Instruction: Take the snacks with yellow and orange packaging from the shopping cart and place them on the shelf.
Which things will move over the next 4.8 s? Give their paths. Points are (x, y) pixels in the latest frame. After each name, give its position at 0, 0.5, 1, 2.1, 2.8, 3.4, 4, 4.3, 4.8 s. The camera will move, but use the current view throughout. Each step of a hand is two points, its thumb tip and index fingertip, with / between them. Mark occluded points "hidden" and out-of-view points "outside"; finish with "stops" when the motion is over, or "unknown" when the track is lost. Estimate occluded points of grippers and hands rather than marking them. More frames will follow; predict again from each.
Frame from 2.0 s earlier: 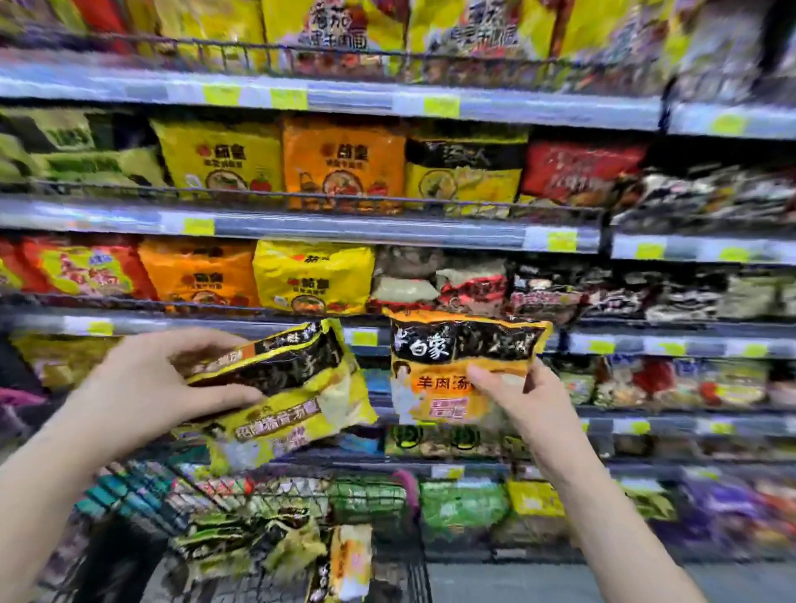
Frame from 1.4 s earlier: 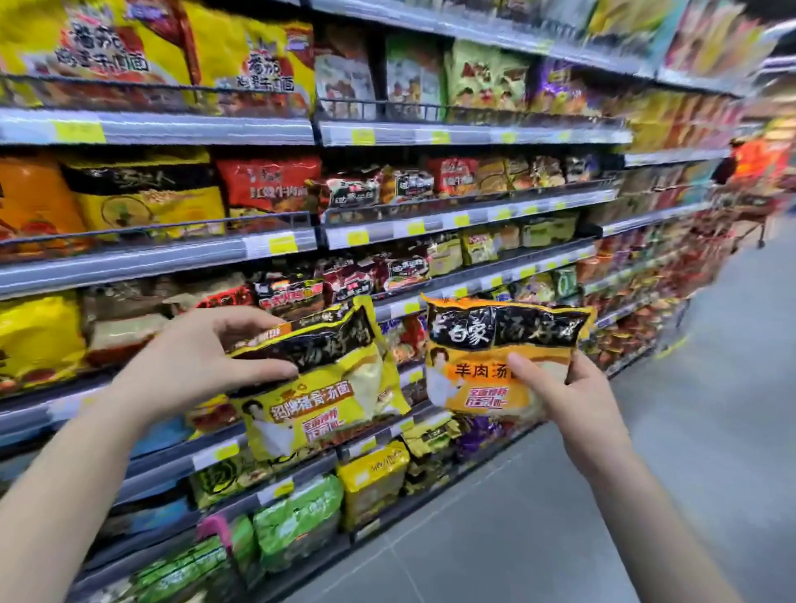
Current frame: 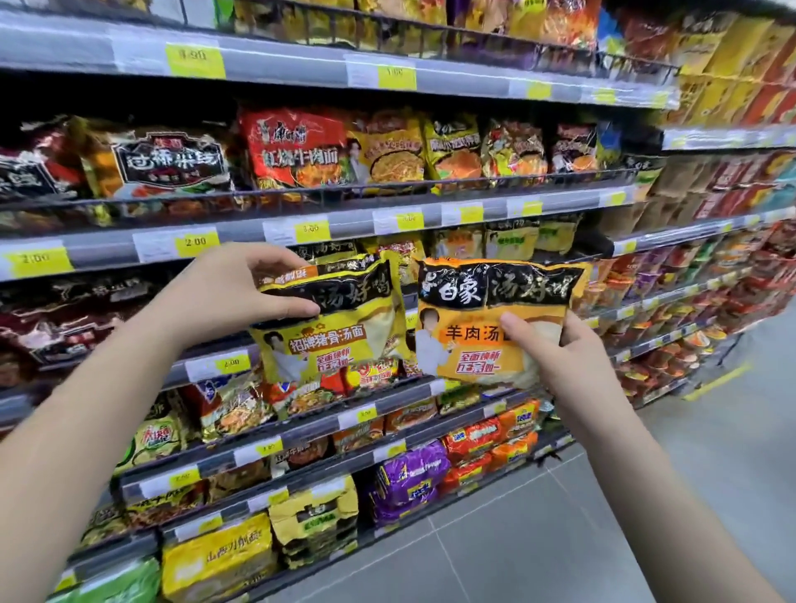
yellow pork-bone noodle packet: (330, 321) (337, 288) hidden hidden hidden hidden hidden (310, 276) (303, 281)
orange mutton noodle packet: (495, 321) (478, 293) hidden hidden hidden hidden hidden (471, 308) (525, 284)
left hand: (318, 309)/(313, 277) (345, 287)/(335, 265) unknown
right hand: (503, 320)/(509, 314) (487, 293)/(481, 286) unknown

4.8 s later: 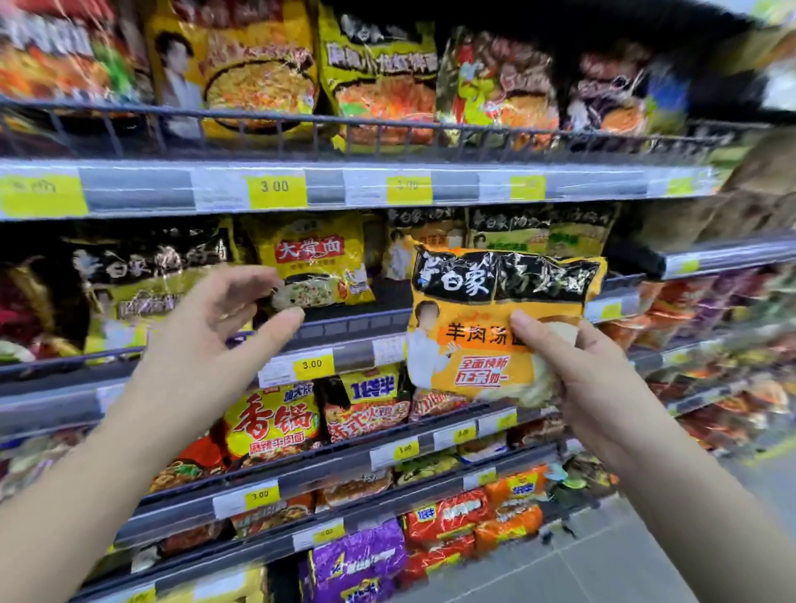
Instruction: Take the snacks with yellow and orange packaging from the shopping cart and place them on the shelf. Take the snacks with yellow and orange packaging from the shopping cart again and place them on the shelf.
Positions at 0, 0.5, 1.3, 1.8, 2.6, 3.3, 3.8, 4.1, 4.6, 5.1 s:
orange mutton noodle packet: (501, 323) (516, 270) (443, 247) (434, 244) hidden hidden hidden hidden hidden hidden
left hand: (308, 316)/(287, 281) (417, 276)/(382, 249) (433, 255)/(390, 241) (424, 252)/(382, 241) (410, 250)/(368, 223) unknown
right hand: (517, 323)/(511, 323) (534, 265)/(524, 269) (455, 238)/(459, 244) (455, 245)/(470, 249) (439, 233)/(423, 231) unknown

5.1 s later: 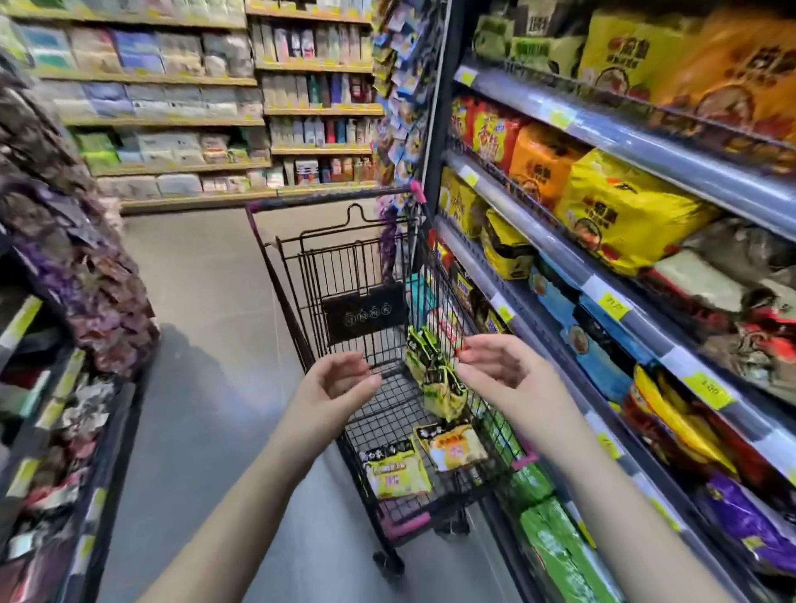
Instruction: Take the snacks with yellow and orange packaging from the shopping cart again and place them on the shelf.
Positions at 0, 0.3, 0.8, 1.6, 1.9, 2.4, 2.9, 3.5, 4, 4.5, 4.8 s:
yellow pork-bone noodle packet: (394, 470) (394, 470) (394, 470) (392, 473) (400, 471) (399, 472) (391, 452) (380, 318) (416, 165) (512, 144) (778, 270)
orange mutton noodle packet: (451, 444) (451, 444) (451, 444) (449, 447) (446, 450) (445, 451) (446, 453) (456, 343) (559, 176) (786, 224) hidden
left hand: (380, 382)/(367, 357) (387, 388)/(372, 377) (407, 415)/(385, 422) (398, 471)/(366, 483) (397, 476)/(371, 482) (403, 465)/(375, 484) (397, 454)/(383, 457) (389, 314)/(362, 323) (420, 146)/(378, 158) (500, 154)/(478, 144) (773, 263)/(695, 242)
right hand: (458, 372)/(465, 345) (457, 364)/(465, 346) (452, 381)/(465, 376) (448, 434)/(470, 430) (450, 437)/(474, 433) (438, 445)/(465, 449) (437, 441)/(463, 455) (462, 352)/(463, 353) (574, 188)/(563, 188) (772, 256)/outside unknown

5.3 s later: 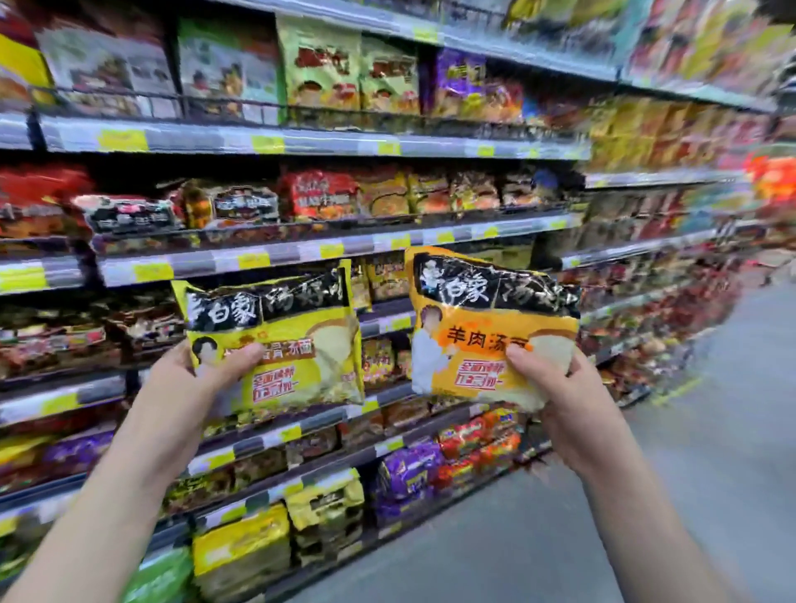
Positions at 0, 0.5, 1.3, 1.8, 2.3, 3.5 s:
yellow pork-bone noodle packet: (274, 342) (385, 324) (365, 326) (327, 316) hidden hidden
orange mutton noodle packet: (493, 328) (591, 303) (500, 265) (452, 268) hidden hidden
left hand: (269, 347)/(244, 348) (438, 310)/(396, 302) (408, 286)/(357, 289) (378, 281)/(332, 289) unknown
right hand: (501, 358)/(501, 342) (614, 325)/(602, 311) (515, 268)/(502, 276) (463, 277)/(458, 275) unknown

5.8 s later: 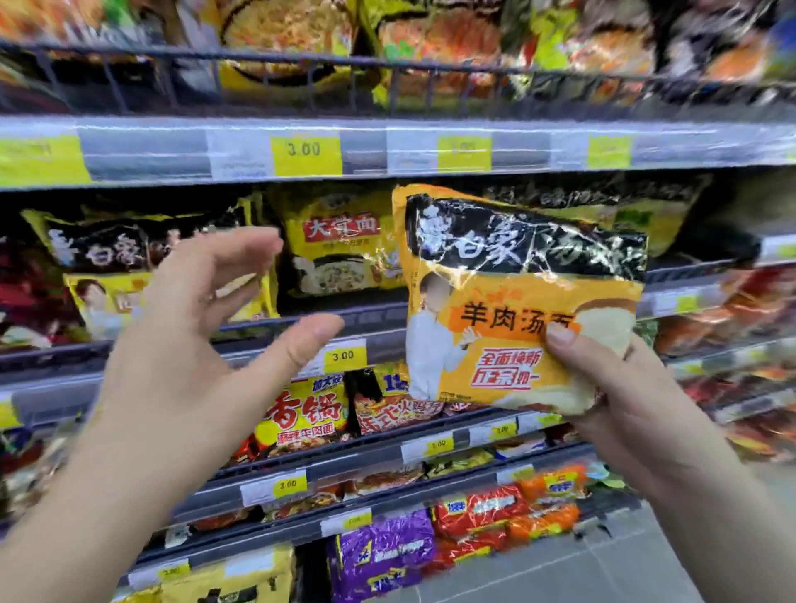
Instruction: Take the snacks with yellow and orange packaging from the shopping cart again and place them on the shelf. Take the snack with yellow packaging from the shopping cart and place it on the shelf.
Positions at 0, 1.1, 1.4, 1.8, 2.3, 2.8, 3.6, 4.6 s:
orange mutton noodle packet: (522, 302) (606, 271) (547, 248) (515, 224) (499, 229) (507, 233) hidden hidden
left hand: (354, 337)/(304, 241) (603, 292)/(536, 278) (535, 257)/(494, 258) (491, 228)/(473, 231) (486, 241)/(462, 234) (490, 236)/(447, 224) unknown
right hand: (544, 352)/(515, 325) (645, 286)/(618, 278) (572, 251)/(560, 255) (549, 221)/(529, 229) (525, 225)/(530, 214) (546, 235)/(555, 228) unknown

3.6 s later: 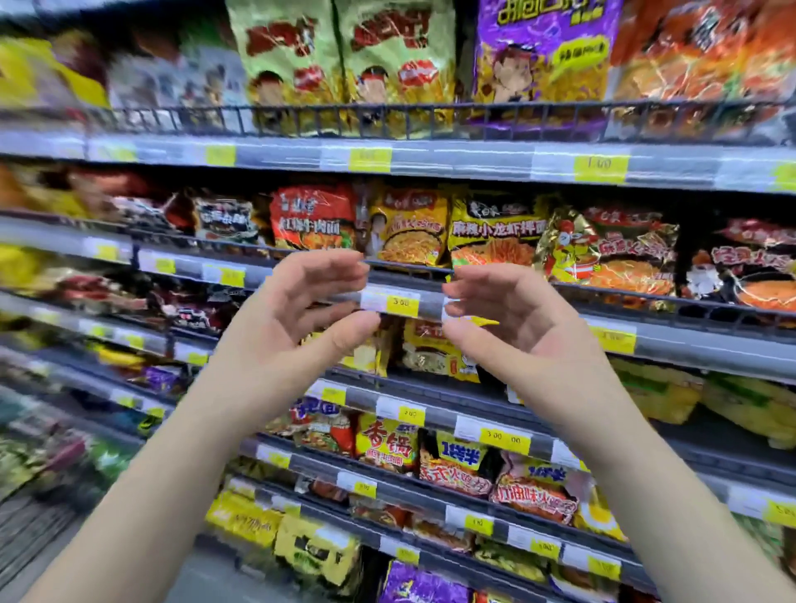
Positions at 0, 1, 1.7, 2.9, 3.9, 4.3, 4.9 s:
left hand: (371, 316)/(361, 264) outside outside outside outside outside outside
right hand: (456, 333)/(459, 281) outside outside outside outside outside/(10, 463) outside/(4, 479)

